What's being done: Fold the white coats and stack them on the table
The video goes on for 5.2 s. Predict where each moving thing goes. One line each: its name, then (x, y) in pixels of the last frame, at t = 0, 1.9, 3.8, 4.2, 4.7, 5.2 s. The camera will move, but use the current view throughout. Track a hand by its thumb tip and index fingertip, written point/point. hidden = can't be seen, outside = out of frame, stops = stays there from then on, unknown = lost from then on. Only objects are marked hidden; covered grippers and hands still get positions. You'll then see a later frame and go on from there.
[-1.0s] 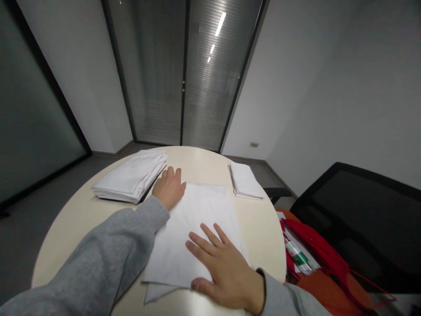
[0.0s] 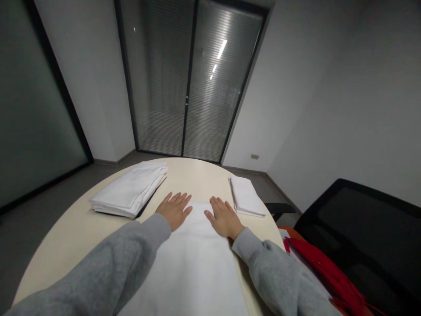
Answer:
white coat: (192, 259) (185, 244) (183, 251) (181, 248) (180, 249) (182, 253)
left hand: (190, 208)/(192, 197) (194, 258)/(205, 245) (162, 242)/(170, 224) (165, 231)/(162, 224) (166, 229)/(161, 222) (169, 234)/(172, 210)
right hand: (207, 212)/(211, 200) (205, 255)/(196, 238) (198, 279)/(188, 256) (193, 279)/(185, 256) (173, 295)/(181, 268) (167, 246)/(174, 220)

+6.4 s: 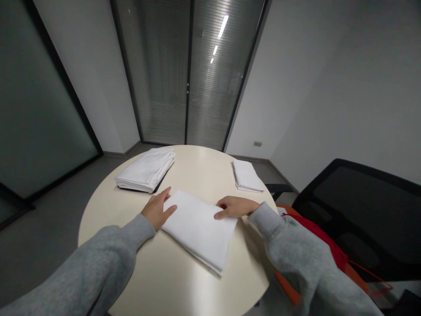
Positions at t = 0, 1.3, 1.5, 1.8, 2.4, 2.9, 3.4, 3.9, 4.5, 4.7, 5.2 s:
white coat: (199, 228) (211, 222) (210, 219) (209, 219) (204, 241) (211, 179) (201, 202) (200, 204) (207, 209) (208, 212) (240, 170)
left hand: (174, 206)/(171, 189) (208, 199)/(213, 192) (204, 195)/(209, 190) (203, 195)/(210, 191) (196, 225)/(194, 215) (200, 179)/(204, 177) (186, 222)/(197, 213) (202, 200)/(208, 192) (196, 203)/(202, 186) (196, 203)/(201, 181) (188, 187)/(192, 172)
right hand: (217, 220)/(217, 216) (207, 215)/(211, 195) (211, 217)/(217, 198) (214, 220)/(221, 201) (218, 229)/(219, 223) (227, 184)/(225, 183) (223, 227)/(214, 212) (200, 190)/(202, 179) (201, 199)/(203, 191) (195, 202)/(192, 194) (242, 158)/(243, 155)

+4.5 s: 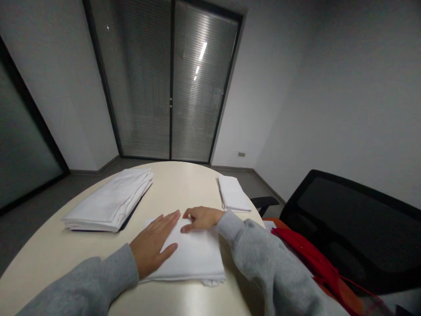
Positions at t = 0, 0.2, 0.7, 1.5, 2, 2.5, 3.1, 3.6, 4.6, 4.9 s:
white coat: (185, 251) (187, 257) (224, 194) (233, 191) (237, 192) stops
white coat: (112, 197) (112, 197) (112, 197) (112, 197) (112, 197) (112, 197) (112, 197) (116, 196) (164, 197) (174, 215)
left hand: (173, 241)/(180, 217) (173, 243)/(178, 213) (160, 225)/(166, 204) (168, 238)/(182, 224) (169, 239)/(182, 225) (127, 212)/(124, 192) (111, 222)/(106, 193) (80, 206)/(95, 207) (149, 177)/(143, 178) (154, 211)/(151, 196)
right hand: (180, 234)/(183, 220) (170, 243)/(168, 229) (226, 178)/(227, 174) (240, 181)/(244, 179) (223, 185)/(229, 179) (170, 236)/(168, 220) (175, 233)/(171, 220) (175, 232)/(171, 220) (200, 197)/(189, 197) (201, 203)/(205, 193)

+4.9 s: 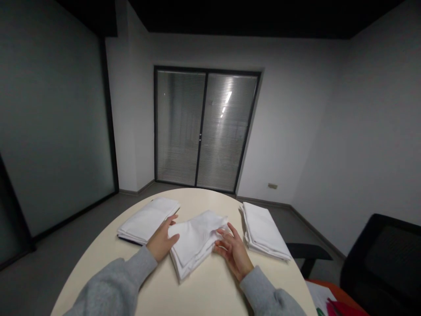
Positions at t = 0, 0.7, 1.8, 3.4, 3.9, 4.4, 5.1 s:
white coat: (196, 241) (195, 245) (197, 290) (197, 312) (198, 276) stops
left hand: (179, 233)/(178, 219) (180, 232)/(186, 231) (193, 269)/(198, 250) unknown
right hand: (222, 233)/(227, 224) (221, 246)/(225, 223) (226, 252)/(230, 240) outside (193, 249)/(194, 234) (199, 222)/(203, 211) (205, 260)/(206, 249)

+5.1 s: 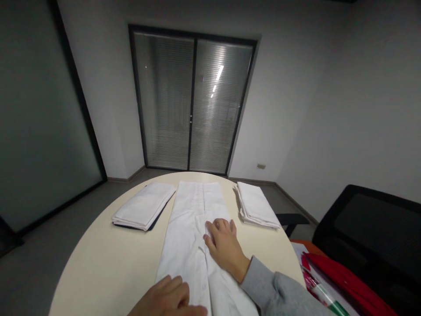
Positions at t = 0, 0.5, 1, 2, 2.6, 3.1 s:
white coat: (201, 250) (196, 265) (197, 261) (193, 242) (196, 250) (192, 249)
left hand: outside/(199, 310) (150, 297)/(143, 304) unknown
right hand: (206, 237)/(205, 226) (217, 232)/(220, 237) (267, 246)/(267, 229) unknown

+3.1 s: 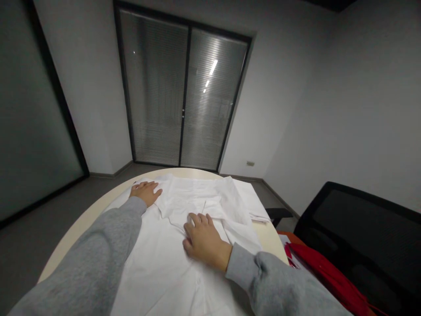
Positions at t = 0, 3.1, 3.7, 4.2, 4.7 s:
white coat: (187, 246) (194, 277) (196, 268) (203, 263) (204, 265)
left hand: (161, 190)/(159, 184) outside (222, 219)/(227, 208) (196, 277)/(201, 250) (195, 276)/(201, 251)
right hand: (185, 241)/(186, 227) (253, 250)/(247, 241) (257, 250)/(252, 242) (302, 247)/(302, 235) (359, 166)/(362, 164)

